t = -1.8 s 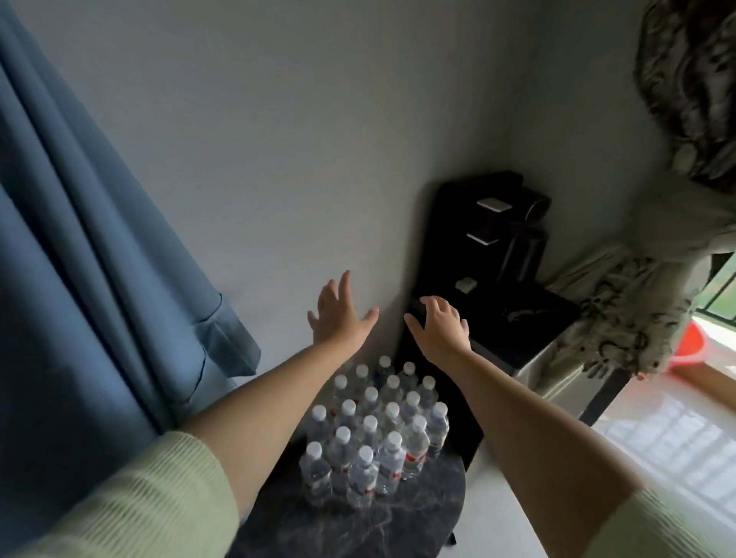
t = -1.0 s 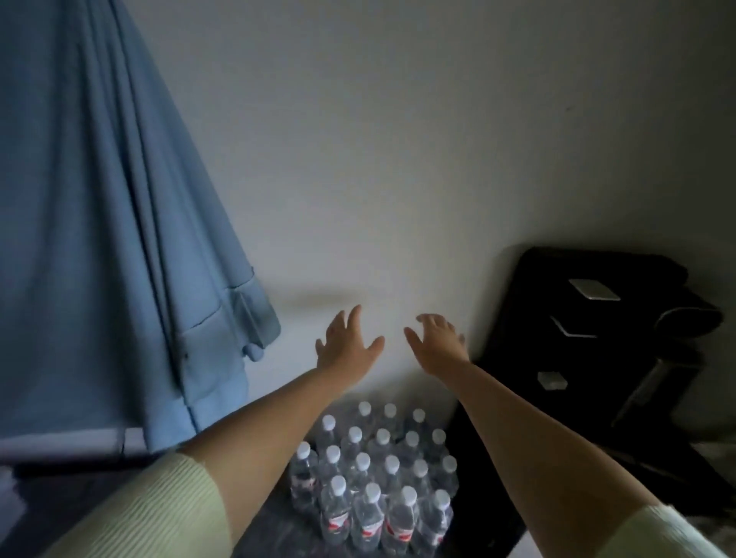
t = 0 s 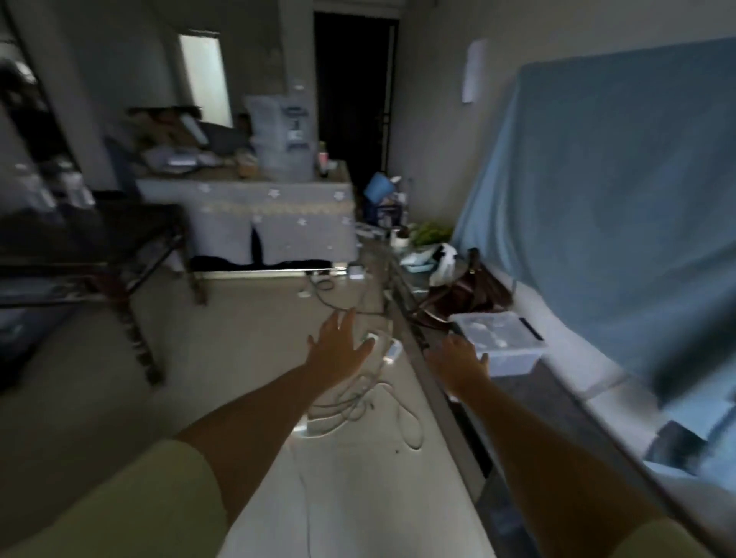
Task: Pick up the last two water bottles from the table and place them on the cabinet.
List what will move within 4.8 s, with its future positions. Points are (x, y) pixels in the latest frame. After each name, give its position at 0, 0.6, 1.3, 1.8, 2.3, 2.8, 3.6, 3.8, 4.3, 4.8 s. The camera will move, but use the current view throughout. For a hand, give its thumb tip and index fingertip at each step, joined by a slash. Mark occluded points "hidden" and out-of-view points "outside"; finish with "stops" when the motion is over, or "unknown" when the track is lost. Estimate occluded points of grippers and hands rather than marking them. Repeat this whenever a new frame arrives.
left hand: (372, 337)/(352, 305) (100, 372)/(57, 350) (25, 348)/outside outside outside outside outside outside (14, 198)/outside (43, 192)/(25, 188)
right hand: (427, 349)/(439, 344) (177, 359)/(183, 333) (103, 331)/(112, 319) (60, 299)/(72, 291) (32, 261)/(44, 257) outside outside outside/(3, 200) (39, 195)/(54, 193) (61, 193)/(88, 189)

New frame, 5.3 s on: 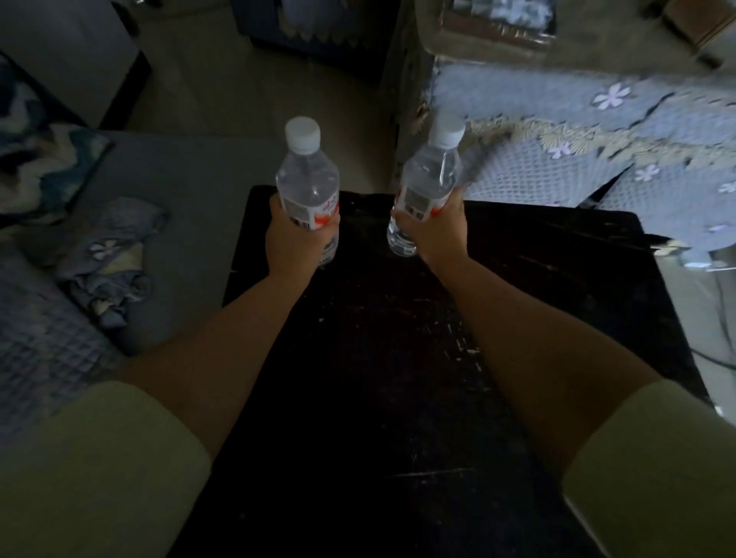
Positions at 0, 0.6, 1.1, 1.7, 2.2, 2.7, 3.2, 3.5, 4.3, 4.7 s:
clear water bottle with red and white label: (308, 196) (352, 341) (591, 496) outside outside hidden hidden hidden hidden hidden
clear water bottle with red and white label: (425, 189) (476, 343) outside outside hidden hidden hidden hidden hidden hidden
left hand: (337, 218)/(295, 193) (381, 354)/(359, 335) (640, 535)/(589, 471) outside unknown
right hand: (393, 211)/(438, 187) (442, 363)/(479, 326) (702, 550)/outside outside unknown

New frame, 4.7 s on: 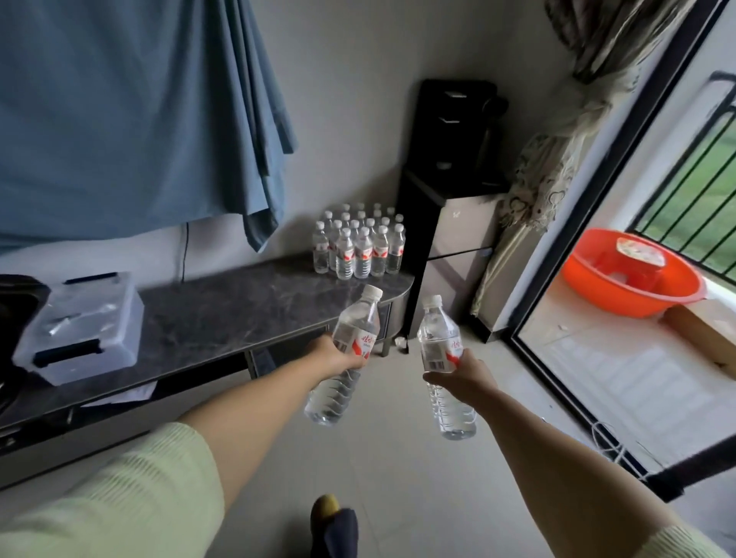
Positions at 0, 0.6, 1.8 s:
clear water bottle with red and white label: (347, 356) (357, 259) (375, 263)
clear water bottle with red and white label: (445, 368) (424, 266) (397, 263)
left hand: (374, 365)/(351, 352) (372, 260)/(357, 257) (383, 265)/(368, 259)
right hand: (420, 378)/(443, 362) (409, 268)/(431, 266) (387, 267)/(396, 263)

